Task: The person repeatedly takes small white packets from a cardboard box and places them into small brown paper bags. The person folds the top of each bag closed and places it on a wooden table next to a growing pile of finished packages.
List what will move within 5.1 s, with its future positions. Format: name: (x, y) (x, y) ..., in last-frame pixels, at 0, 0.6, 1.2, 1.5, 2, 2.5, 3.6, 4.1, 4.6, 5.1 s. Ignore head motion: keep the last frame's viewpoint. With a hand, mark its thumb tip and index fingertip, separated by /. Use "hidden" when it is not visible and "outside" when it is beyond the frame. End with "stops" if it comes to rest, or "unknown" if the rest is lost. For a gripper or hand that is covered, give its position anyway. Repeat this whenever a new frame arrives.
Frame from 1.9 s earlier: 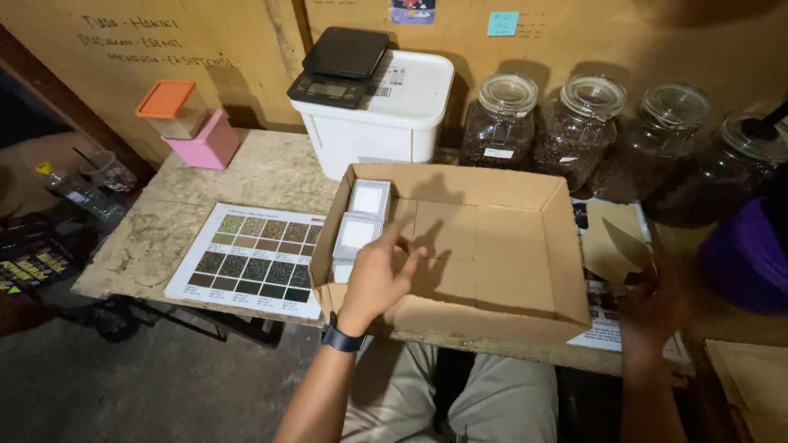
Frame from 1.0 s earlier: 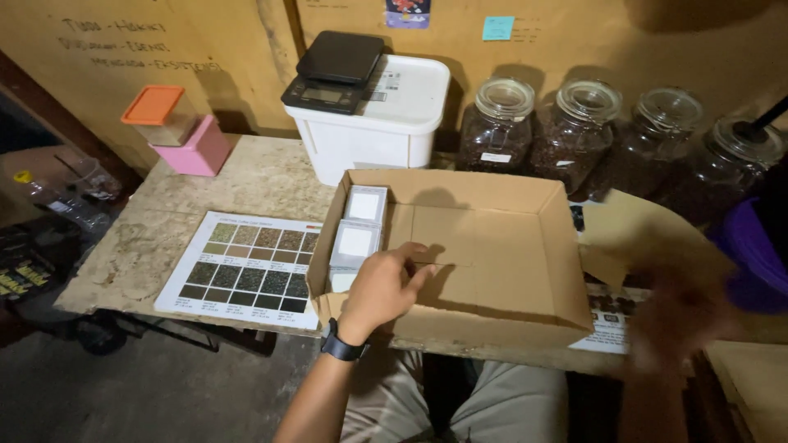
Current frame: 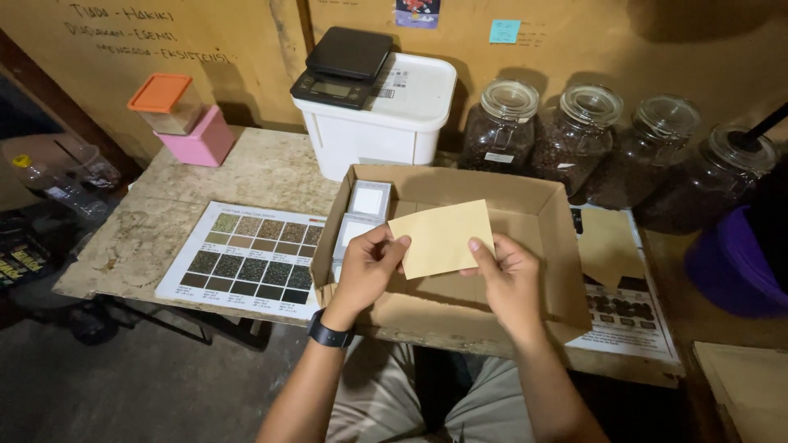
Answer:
brown paper bag: (443, 239) (405, 240) (400, 250) (400, 252) (402, 253) (386, 248) (407, 251) (405, 251) (401, 254) (369, 263)
left hand: (407, 239)/(409, 248) (407, 244)/(403, 250) (412, 265)/(406, 247) (412, 269)/(407, 252) (418, 273)/(410, 270) (410, 269)/(402, 276) (412, 277)/(413, 283) (413, 276)/(413, 286) (413, 279)/(411, 274) (343, 234)/(351, 198)
right hand: (474, 241)/(470, 236) (418, 260)/(418, 243) (402, 282)/(414, 253) (408, 281)/(415, 256) (414, 282)/(417, 261) (431, 272)/(413, 282) (421, 292)/(421, 278) (426, 298)/(426, 293) (423, 282)/(423, 278) (401, 300)/(396, 288)

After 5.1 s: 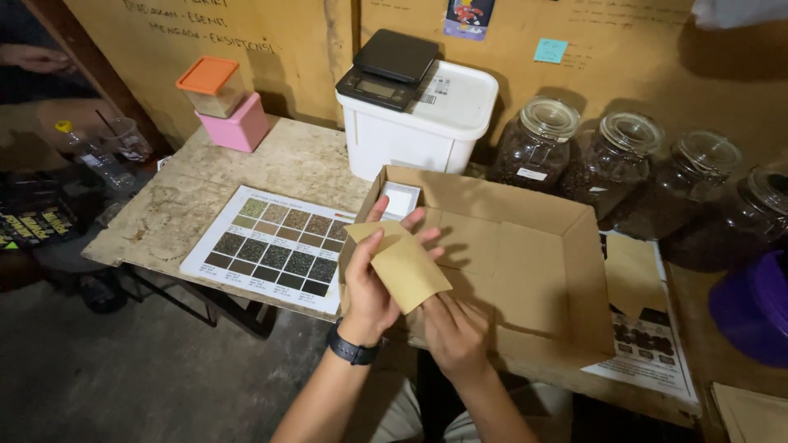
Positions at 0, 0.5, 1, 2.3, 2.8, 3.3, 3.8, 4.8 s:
brown paper bag: (400, 263) (387, 259) (325, 261) (279, 279) (309, 239) (343, 240) (354, 237) (365, 234)
small white packet: hidden hidden hidden (383, 273) (412, 251) (414, 240) (418, 235) (427, 232)
left hand: (379, 231)/(387, 197) (373, 232)/(376, 188) (314, 238)/(305, 205) (256, 259)/(257, 230) (284, 221)/(266, 205) (338, 230)/(284, 200) (351, 227)/(298, 205) (383, 227)/(310, 201)
right hand: (428, 305)/(424, 292) (413, 308)/(403, 294) (375, 313)/(369, 311) (392, 278)/(392, 271) (401, 241)/(399, 231) (401, 225)/(398, 218) (405, 219)/(404, 211) (413, 219)/(412, 212)

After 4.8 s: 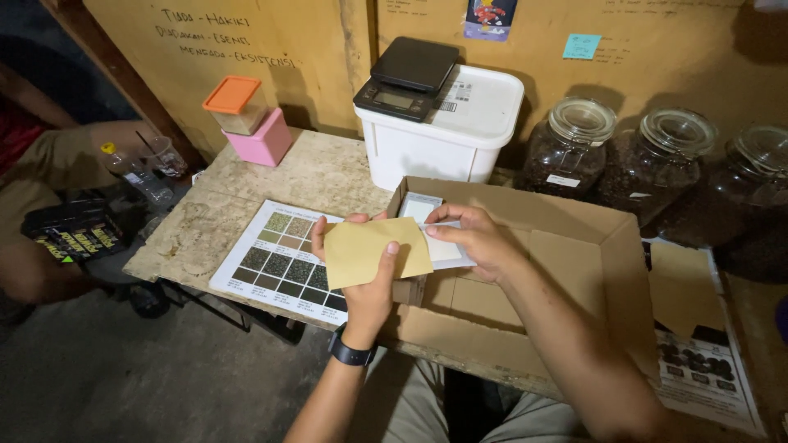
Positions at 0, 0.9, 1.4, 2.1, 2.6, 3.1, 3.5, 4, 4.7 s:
brown paper bag: (377, 251) (387, 220) (384, 233) (375, 233) (374, 236) (427, 202) (437, 208) (427, 236) (422, 249)
small white packet: (443, 245) (443, 226) (411, 240) hidden hidden hidden hidden hidden hidden
left hand: (394, 243)/(322, 218) (408, 241)/(329, 206) (357, 217)/(327, 212) (338, 221)/(340, 214) (347, 222)/(357, 209) (409, 228)/(416, 218) (410, 238)/(424, 234) (426, 243)/(430, 242) (406, 224)/(418, 240)
right hand: (427, 232)/(427, 224) (435, 227)/(431, 189) (411, 249)/(410, 237) (403, 251)/(401, 250) (397, 260)/(402, 258) (452, 197)/(481, 171) (456, 184)/(461, 173) (429, 221)/(434, 223) (416, 229)/(423, 239)

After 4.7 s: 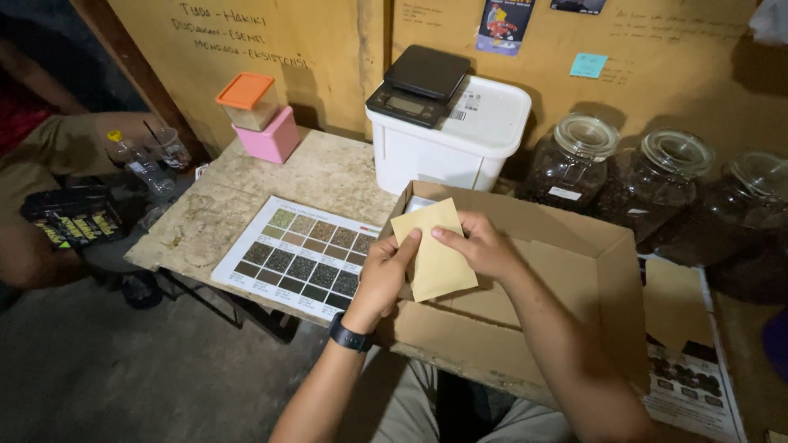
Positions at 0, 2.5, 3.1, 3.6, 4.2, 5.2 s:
brown paper bag: (433, 250) outside outside hidden hidden hidden
brown paper bag: (675, 303) (675, 303) (675, 303) (675, 303) (672, 305) (471, 272)
right hand: (429, 230)/(435, 240) outside outside (654, 354)/(670, 340) (657, 358)/(647, 342) (513, 282)/(513, 276)

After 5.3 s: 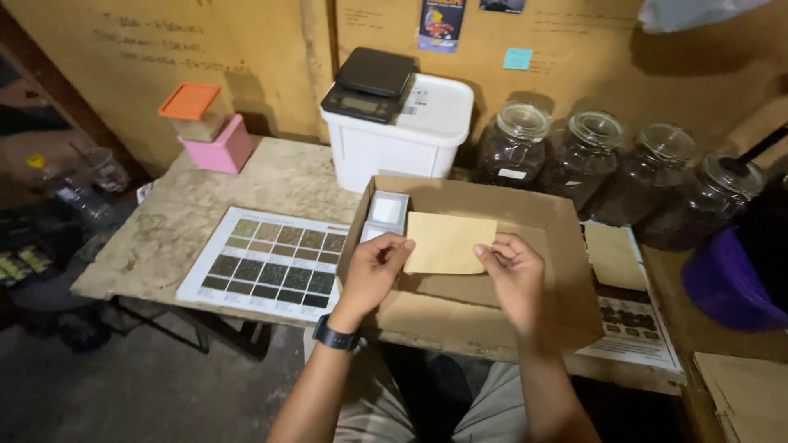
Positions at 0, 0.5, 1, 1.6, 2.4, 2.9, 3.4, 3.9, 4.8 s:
brown paper bag: (449, 244) (448, 249) (441, 247) (419, 234) (409, 230) (413, 227) (403, 222) (403, 228) (391, 244)
left hand: (410, 245)/(414, 250) (414, 246)/(410, 252) (413, 239)/(404, 258) (408, 242)/(413, 249) (428, 245)/(424, 250) (432, 240)/(432, 251) (431, 237)/(431, 247) (425, 240)/(431, 242) (377, 216)/(370, 183)
right hand: (482, 250)/(489, 239) (479, 251)/(487, 242) (470, 262)/(479, 243) (441, 266)/(438, 249) (428, 260)/(425, 248) (434, 261)/(432, 250) (442, 246)/(446, 252) (442, 245)/(443, 243) (417, 287)/(408, 272)

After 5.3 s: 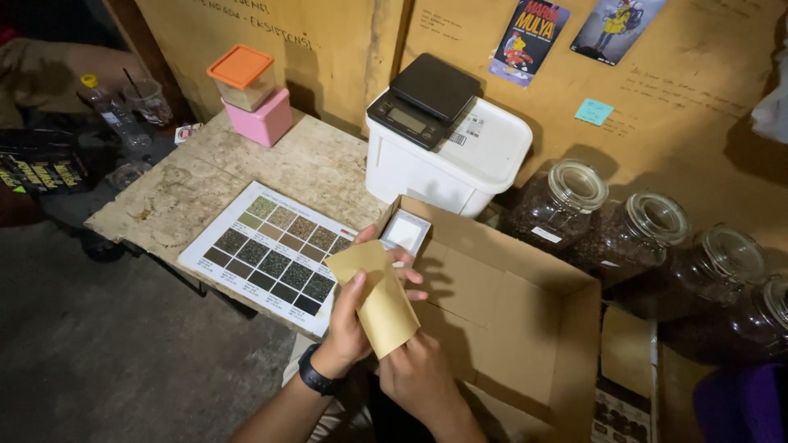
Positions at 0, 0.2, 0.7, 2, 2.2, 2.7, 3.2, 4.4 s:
brown paper bag: (374, 297) (351, 288) (290, 280) (292, 276) (306, 263) (356, 258) (369, 261) (357, 258)
small white packet: hidden hidden (372, 305) (377, 295) (399, 278) (416, 283) (425, 289) (412, 270)
left hand: (362, 274)/(377, 230) (334, 263)/(343, 223) (259, 256)/(280, 224) (262, 254)/(275, 224) (276, 246)/(277, 219) (361, 253)/(314, 220) (387, 268)/(335, 220) (371, 260)/(320, 225)
right hand: (390, 351)/(387, 349) (384, 347)/(373, 341) (395, 304)/(396, 305) (392, 301)/(394, 276) (409, 270)/(412, 256) (416, 262)/(416, 255) (419, 260)/(419, 255) (417, 262)/(413, 246)

